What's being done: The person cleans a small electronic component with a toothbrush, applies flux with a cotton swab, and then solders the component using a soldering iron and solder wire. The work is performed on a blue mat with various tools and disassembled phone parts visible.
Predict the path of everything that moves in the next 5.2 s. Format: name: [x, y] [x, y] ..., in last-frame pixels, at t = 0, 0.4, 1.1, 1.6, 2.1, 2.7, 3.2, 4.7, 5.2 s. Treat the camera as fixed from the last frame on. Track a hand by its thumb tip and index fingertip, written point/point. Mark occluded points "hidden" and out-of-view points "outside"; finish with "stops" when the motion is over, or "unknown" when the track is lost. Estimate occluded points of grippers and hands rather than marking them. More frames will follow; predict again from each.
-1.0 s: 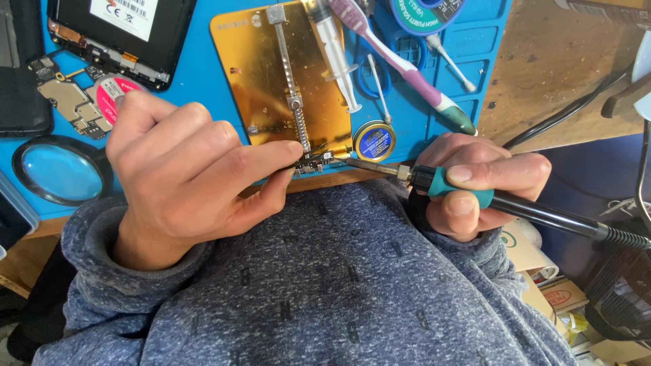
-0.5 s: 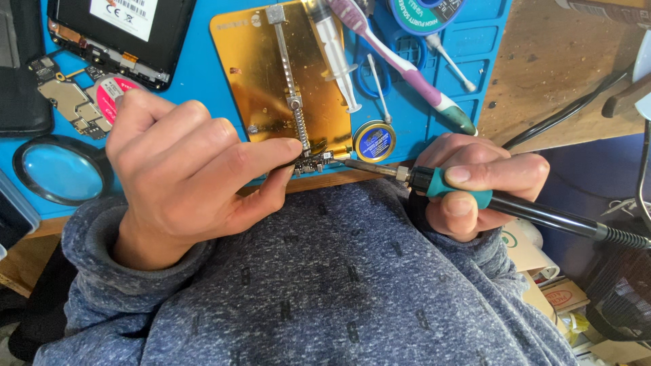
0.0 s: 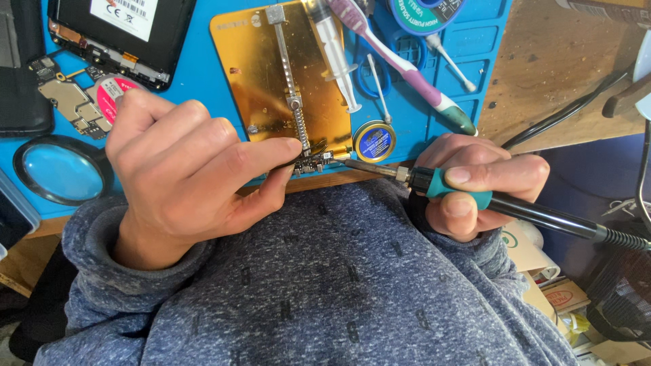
soldering iron with teal grip: [458, 190] [456, 190] [456, 190] [456, 190] [455, 191] [457, 191] [456, 191] [506, 195] [522, 196]
left hand: [279, 142]/[287, 148] [282, 148]/[287, 149] [282, 149]/[294, 156] [285, 155]/[293, 157] [291, 161]/[293, 163] [283, 154]/[291, 164] [276, 157]/[290, 166] [193, 174]/[199, 175] [259, 77]/[251, 93]
right hand: [460, 200]/[471, 181] [458, 201]/[472, 180] [457, 200]/[469, 180] [457, 200]/[471, 181] [454, 200]/[467, 179] [459, 199]/[470, 180] [457, 200]/[469, 179] [518, 205]/[519, 185] [536, 216]/[536, 187]

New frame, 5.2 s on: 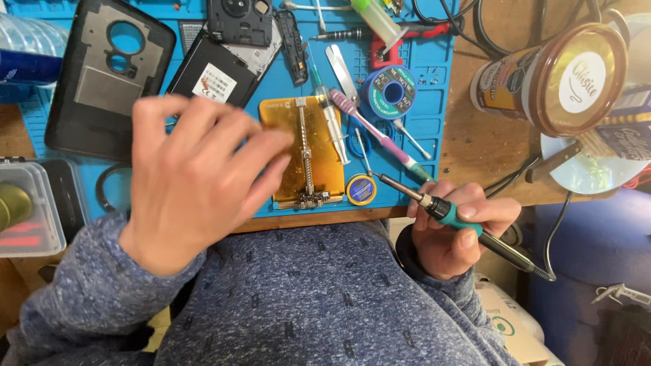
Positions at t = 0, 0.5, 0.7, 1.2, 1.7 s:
soldering iron with teal grip: [458, 221] [461, 218] [451, 218] [440, 217] [422, 213]
left hand: [284, 133]/[279, 141] [225, 161]/[198, 163] [153, 197]/[177, 168] [243, 231]/[229, 221] [274, 246]/[246, 245]
right hand: [466, 231]/[468, 216] [467, 232]/[470, 218] [460, 233]/[467, 219] [454, 236]/[454, 214] [437, 242]/[440, 209]

